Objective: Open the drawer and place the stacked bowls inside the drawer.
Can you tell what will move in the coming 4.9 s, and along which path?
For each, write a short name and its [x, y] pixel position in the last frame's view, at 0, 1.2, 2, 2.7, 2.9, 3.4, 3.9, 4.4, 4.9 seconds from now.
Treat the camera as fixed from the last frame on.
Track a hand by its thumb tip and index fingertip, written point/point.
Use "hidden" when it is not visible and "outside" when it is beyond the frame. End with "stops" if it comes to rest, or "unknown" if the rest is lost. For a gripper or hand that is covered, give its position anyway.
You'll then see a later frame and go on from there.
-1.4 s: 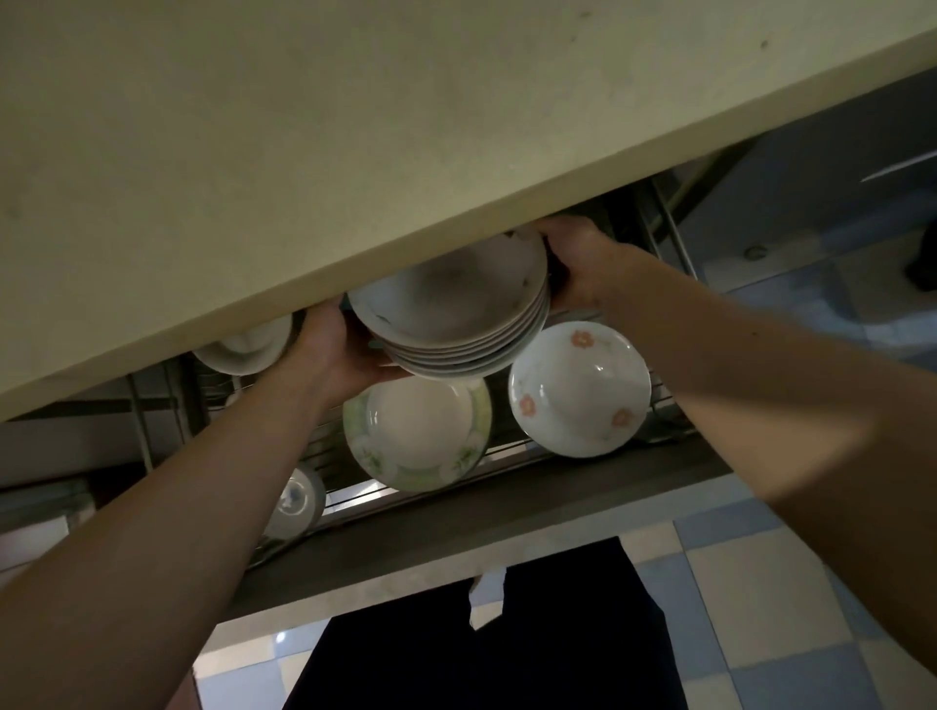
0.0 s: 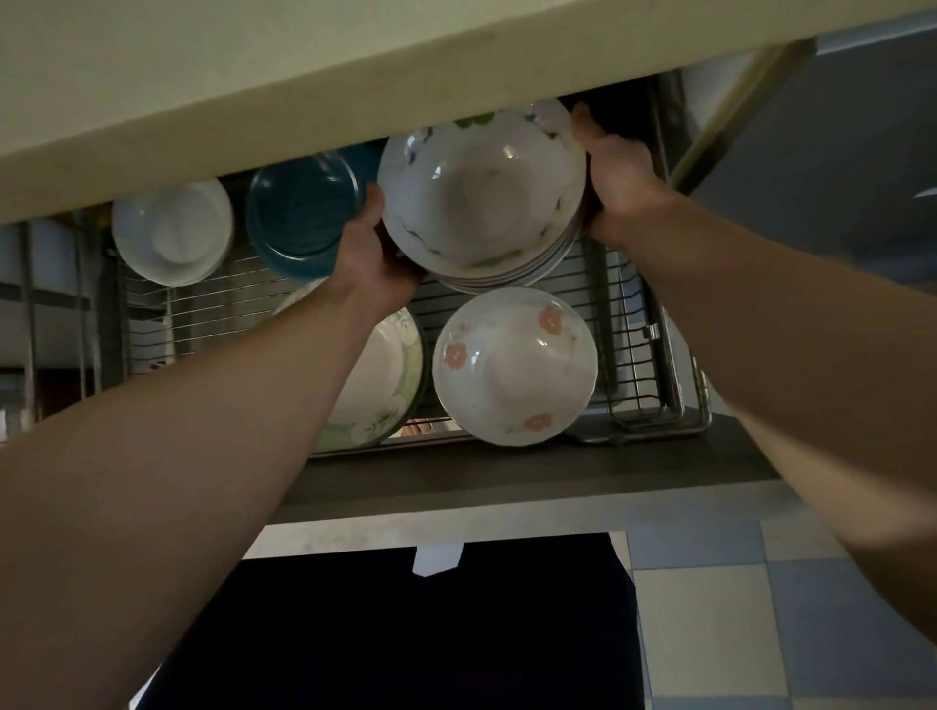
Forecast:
stack of large white bowls with green pattern: [482, 195] [504, 172] [516, 168] [537, 186] stops
left hand: [383, 190]/[425, 196] [439, 203]/[448, 202] [477, 217]/[461, 207] [355, 253]/[351, 248] [202, 289]/[217, 277] outside outside outside outside
right hand: [566, 108]/[579, 144] [594, 169]/[574, 189] [568, 207]/[568, 202] [515, 250]/[518, 255] [368, 216]/[357, 225] outside outside outside outside

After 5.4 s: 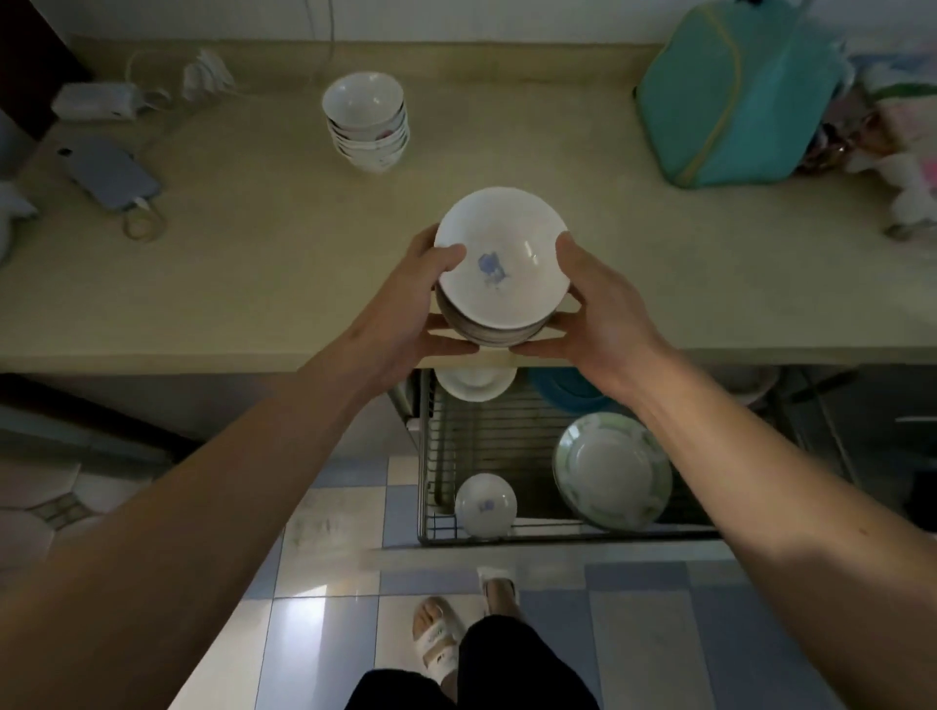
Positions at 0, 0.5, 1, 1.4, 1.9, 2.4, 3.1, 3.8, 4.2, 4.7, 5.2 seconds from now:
stack of small white bowls with blue motif: [501, 261] [519, 443] [499, 415] [465, 412] [459, 409] [455, 410] [467, 414] [514, 403] [544, 416] [527, 412] [527, 410]
short stack of small white bowls with blue motif: [495, 331] [518, 503] [509, 457] [475, 449] [469, 444] [468, 443] [464, 430] [461, 418] stops
left hand: [462, 249]/[470, 230] [485, 432]/[494, 430] [480, 421]/[480, 417] [455, 423]/[447, 413] [455, 414]/[448, 406] [452, 417]/[436, 415] [462, 417]/[441, 415] [516, 403]/[476, 400] [522, 426]/[514, 416] [512, 424]/[505, 421] [498, 427]/[475, 436]
right hand: [553, 241]/[530, 247] [567, 419]/[552, 435] [523, 393]/[519, 403] [485, 385]/[479, 392] [480, 387]/[474, 388] [477, 385]/[472, 386] [487, 390]/[480, 384] [537, 378]/[530, 379] [560, 387]/[560, 391] [535, 382]/[530, 379] [559, 382]/[560, 393]

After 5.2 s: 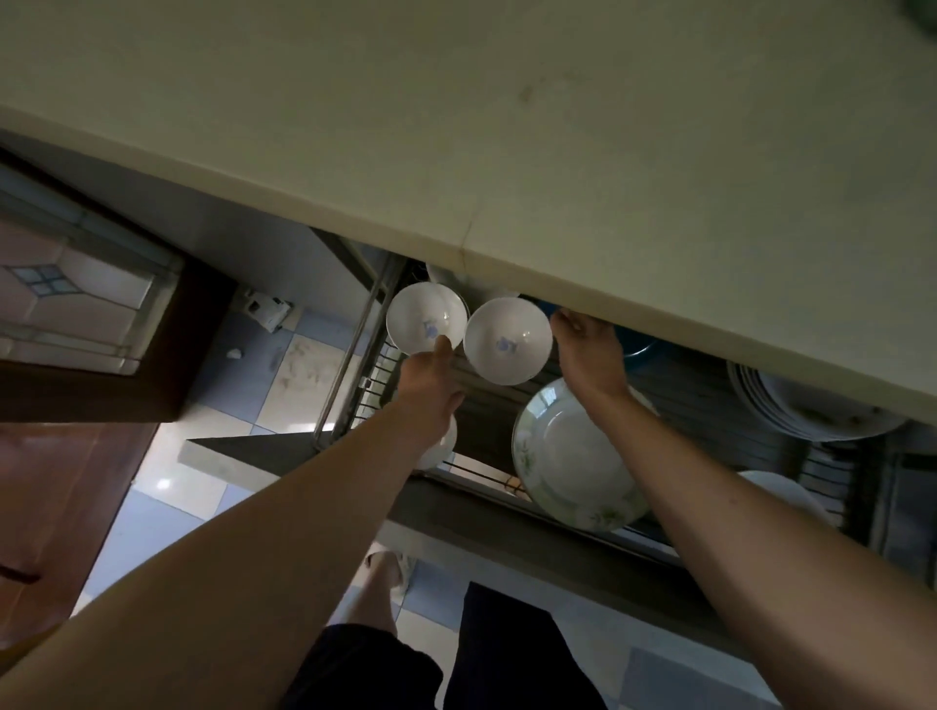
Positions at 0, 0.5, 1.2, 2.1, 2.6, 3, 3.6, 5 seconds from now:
stack of small bowls with plain white interior: hidden outside outside outside [696, 71] [774, 507] [716, 462] [704, 392]
left hand: [452, 349]/[428, 349] [300, 111]/[301, 97] outside outside [631, 36]/outside [785, 606]/[810, 419] [691, 501]/[687, 405] [682, 411]/[685, 358]
right hand: [556, 319]/[550, 334] [392, 211]/[395, 192] outside outside [870, 71]/outside [928, 575]/[901, 460] [789, 483]/[778, 426] [718, 424]/[736, 381]

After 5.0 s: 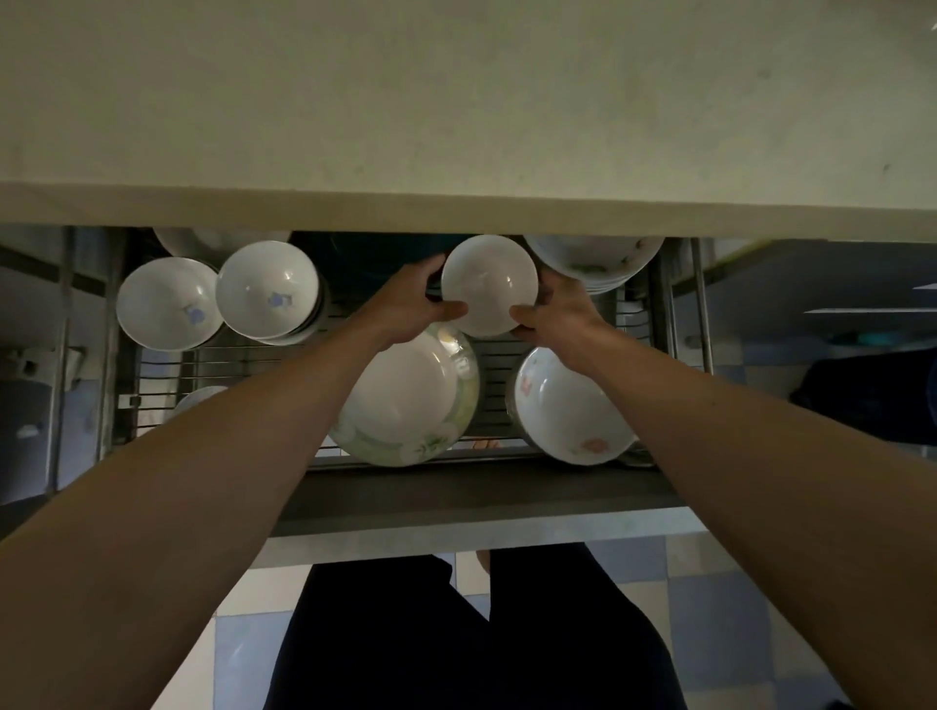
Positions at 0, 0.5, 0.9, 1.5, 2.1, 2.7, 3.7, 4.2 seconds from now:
drawer with wire dish rack: [403, 502] [403, 502] [403, 502] [403, 502] [403, 502] [413, 487] [416, 323] [413, 260]
left hand: [468, 311]/[461, 257] [465, 315]/[450, 255] [482, 333]/[447, 250] [455, 350]/[423, 260] [132, 629]/[99, 587] [215, 562]/[59, 559] [234, 343]/[74, 339] [233, 258]/[90, 232]
right hand: [509, 312]/[516, 265] [501, 321]/[502, 287] [471, 325]/[519, 273] [484, 351]/[499, 320] [493, 603]/[500, 606] [497, 548]/[531, 490] [553, 354]/[553, 332] [531, 286]/[563, 270]

